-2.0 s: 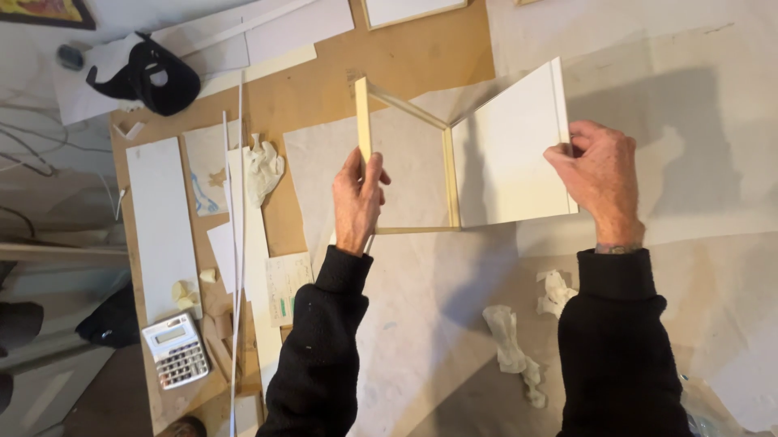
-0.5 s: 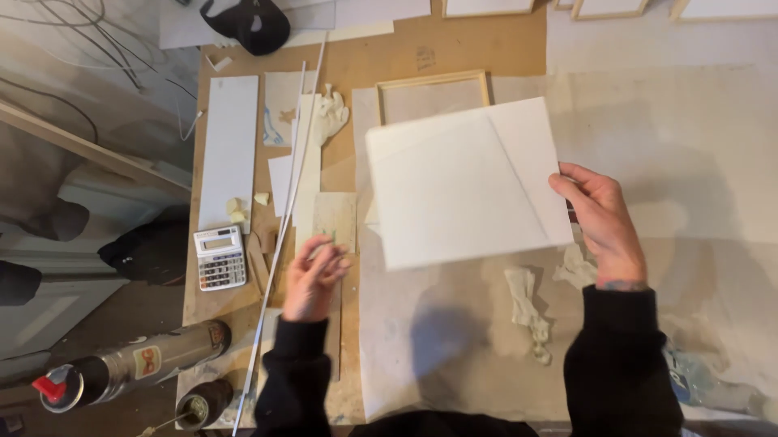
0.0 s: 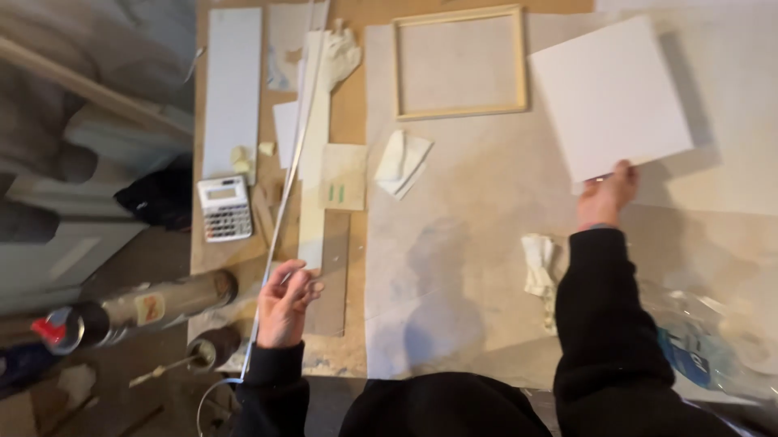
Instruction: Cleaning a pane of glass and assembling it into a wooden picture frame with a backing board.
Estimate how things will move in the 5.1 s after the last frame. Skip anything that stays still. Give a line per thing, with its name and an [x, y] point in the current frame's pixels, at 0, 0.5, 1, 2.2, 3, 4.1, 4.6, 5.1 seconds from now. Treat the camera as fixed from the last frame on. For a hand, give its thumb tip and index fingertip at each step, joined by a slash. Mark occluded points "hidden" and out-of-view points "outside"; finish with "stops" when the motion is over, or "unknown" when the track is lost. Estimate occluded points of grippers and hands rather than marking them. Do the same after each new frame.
white backing board: [611, 100] [600, 142] stops
clear glass pane: hidden [434, 284] [469, 308] [481, 307] [536, 349] outside outside outside
folded white paper towel: [402, 163] [402, 163] [402, 163] [399, 146] [379, 407] outside outside outside
left hand: [300, 277]/[299, 264] [363, 275]/[357, 261] [457, 312]/[448, 296] [379, 151]/[378, 133] [363, 400]/[364, 385] outside outside outside
right hand: [630, 159]/[632, 159] [510, 258]/[511, 250] [467, 352]/[492, 362] [474, 366]/[508, 374] [568, 424]/[581, 399] outside outside unknown

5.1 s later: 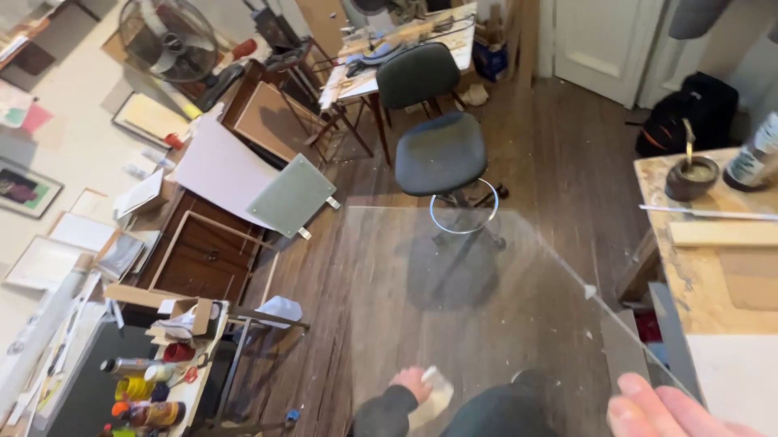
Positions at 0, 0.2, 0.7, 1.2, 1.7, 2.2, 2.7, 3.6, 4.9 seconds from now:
clear glass pane: [517, 364] [537, 400] outside outside [701, 387] [689, 385] [661, 377] [664, 389] [669, 371]
folded white paper towel: [432, 395] [421, 380] [607, 410] [699, 409] [662, 363] [655, 358] [643, 346] [646, 336] [660, 320]
small yellowish paper wad: outside outside outside outside outside outside outside outside [769, 421]
left hand: [423, 383]/[420, 380] [414, 382]/[410, 376] [604, 401]/[590, 385] [690, 406]/[705, 398] [674, 352]/[680, 348] [667, 338]/[669, 343] [659, 327]/[661, 329] [657, 311]/[660, 321] [661, 289]/[663, 304]

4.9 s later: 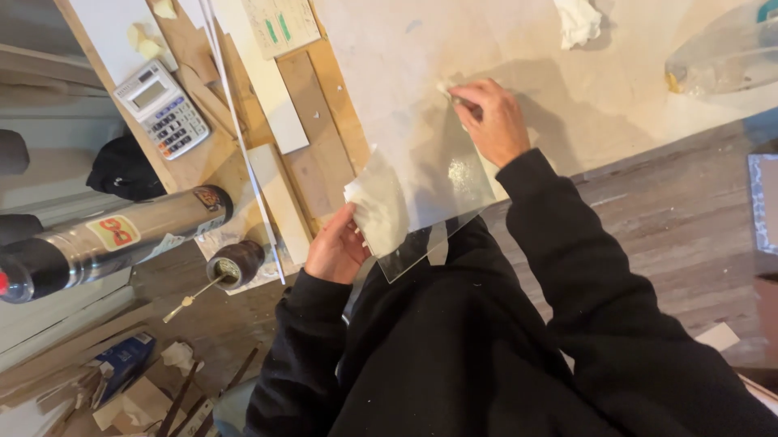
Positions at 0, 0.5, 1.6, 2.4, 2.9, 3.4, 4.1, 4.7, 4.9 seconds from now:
clear glass pane: [428, 188] [420, 188] [407, 188] [407, 185] [408, 182] [411, 184] [405, 179] [407, 178] [413, 175]
folded white paper towel: [378, 204] [379, 212] [366, 214] [365, 206] [365, 203] [365, 205] [360, 199] [362, 200] [365, 203]
small yellowish paper wad: [449, 92] [483, 182] [445, 136] [414, 105] [439, 88] [439, 90] [440, 87] [430, 146] [282, 267]
left hand: [346, 208]/[361, 206] [344, 208]/[364, 203] [336, 209]/[354, 208] [337, 207]/[350, 201] [336, 207]/[345, 201] [334, 211]/[346, 204] [327, 202]/[345, 199] stops
right hand: [457, 111]/[449, 95] [481, 202]/[479, 189] [447, 160]/[441, 145] [417, 128]/[410, 110] [436, 107]/[432, 87] [435, 117]/[432, 98] [437, 118]/[431, 103] [432, 174]/[424, 159] [330, 274]/[308, 255]

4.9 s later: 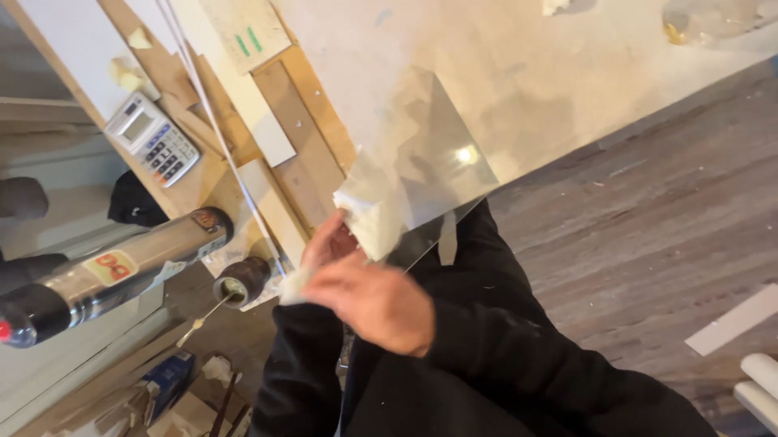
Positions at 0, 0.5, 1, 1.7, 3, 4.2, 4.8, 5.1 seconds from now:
clear glass pane: [416, 176] [420, 165] [418, 177] [421, 175] [410, 179] [417, 163] [428, 155] [424, 169]
small yellowish paper wad: [295, 285] [334, 306] [564, 102] [567, 83] stops
long twisted white paper towel: [557, 5] [557, 5] [557, 5] outside [425, 76] [375, 122] [356, 183] [472, 137]
right hand: [342, 286]/[319, 271] [367, 297]/[353, 288] [572, 104]/[576, 91] outside [436, 100]/[427, 76] [399, 159]/[384, 136] [391, 208]/[374, 188] [481, 156]/[468, 140]

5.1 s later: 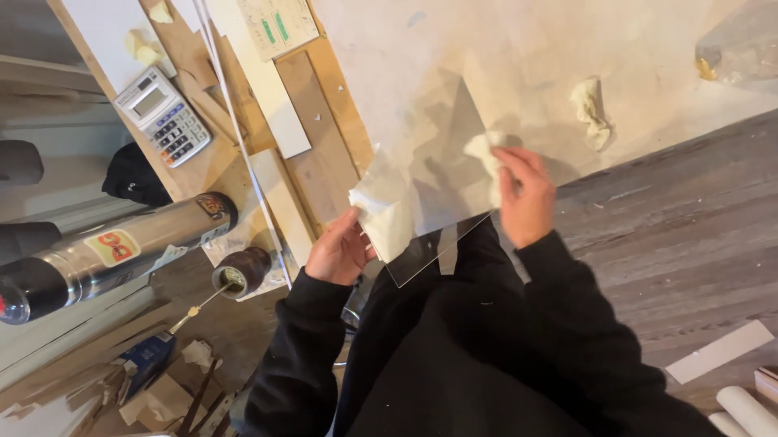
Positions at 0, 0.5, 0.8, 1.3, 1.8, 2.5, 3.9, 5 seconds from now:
clear glass pane: [434, 182] [425, 183] [426, 178] [427, 177] [427, 174] [430, 166] [426, 185] [424, 187]
long twisted white paper towel: [489, 158] [483, 174] [387, 270] [443, 223] [481, 191] [348, 311] [485, 158] [473, 126]
right hand: [493, 174]/[482, 157] [492, 191]/[480, 177] [415, 270]/[401, 255] [462, 234]/[448, 224] [483, 206]/[475, 191] [391, 302]/[374, 297] [497, 175]/[487, 157] [484, 139]/[474, 120]

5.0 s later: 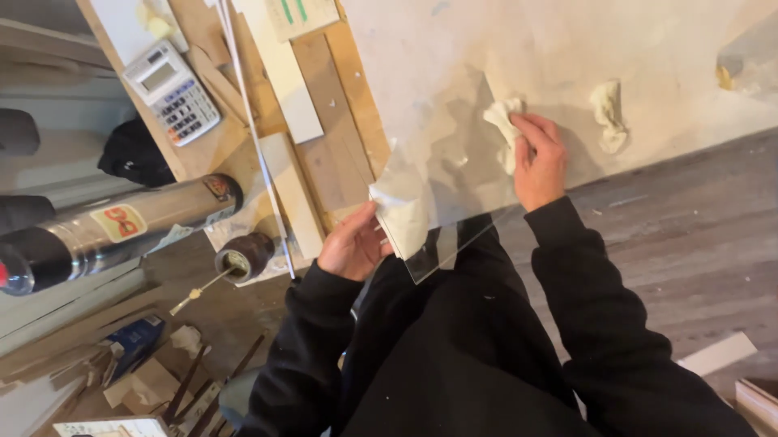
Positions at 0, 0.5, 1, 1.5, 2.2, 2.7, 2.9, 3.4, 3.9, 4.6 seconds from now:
clear glass pane: [447, 182] [447, 185] [441, 186] [447, 183] [446, 184] [455, 175] [453, 183] [442, 182] [459, 165] [445, 180]
folded white paper towel: [400, 206] [399, 205] [399, 210] [394, 205] [394, 206] [391, 223] [401, 212] [392, 202] [393, 231] [391, 209]
long twisted white paper towel: [504, 124] [492, 87] [408, 107] outside stops
crumpled white paper towel ball: hidden hidden outside outside [477, 67] [347, 123] [418, 119] [476, 83] [377, 163] [532, 146]
left hand: [368, 202]/[388, 198] [366, 207]/[383, 203] [365, 211]/[380, 206] [363, 212]/[383, 205] [363, 210]/[381, 201] [363, 210]/[379, 204] [366, 211]/[378, 209] [359, 207]/[375, 202] [355, 206]/[371, 206] [357, 206]/[380, 202]
right hand: [513, 138]/[504, 118] [502, 106]/[495, 85] [439, 131]/[417, 99] outside [487, 102]/[478, 76] [401, 152]/[373, 138] [436, 132]/[418, 117] [445, 127]/[431, 110] [411, 189]/[396, 179] [484, 199]/[480, 182]

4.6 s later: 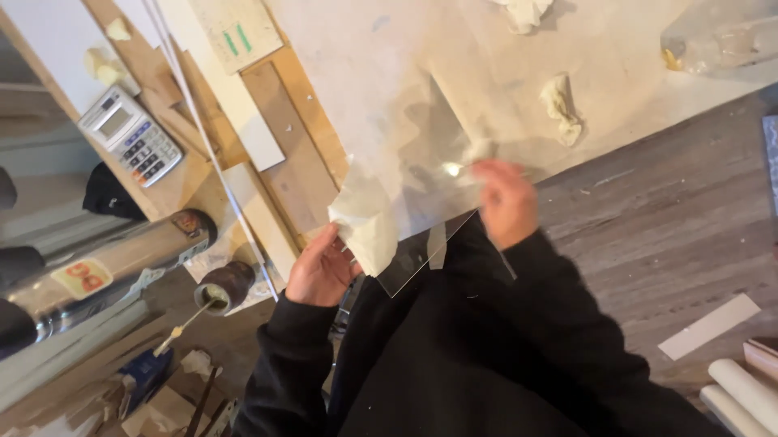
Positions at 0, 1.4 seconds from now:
crumpled white paper towel ball: [477, 155] [384, 246]
right hand: [452, 204]/[446, 188] [418, 243]/[414, 244]

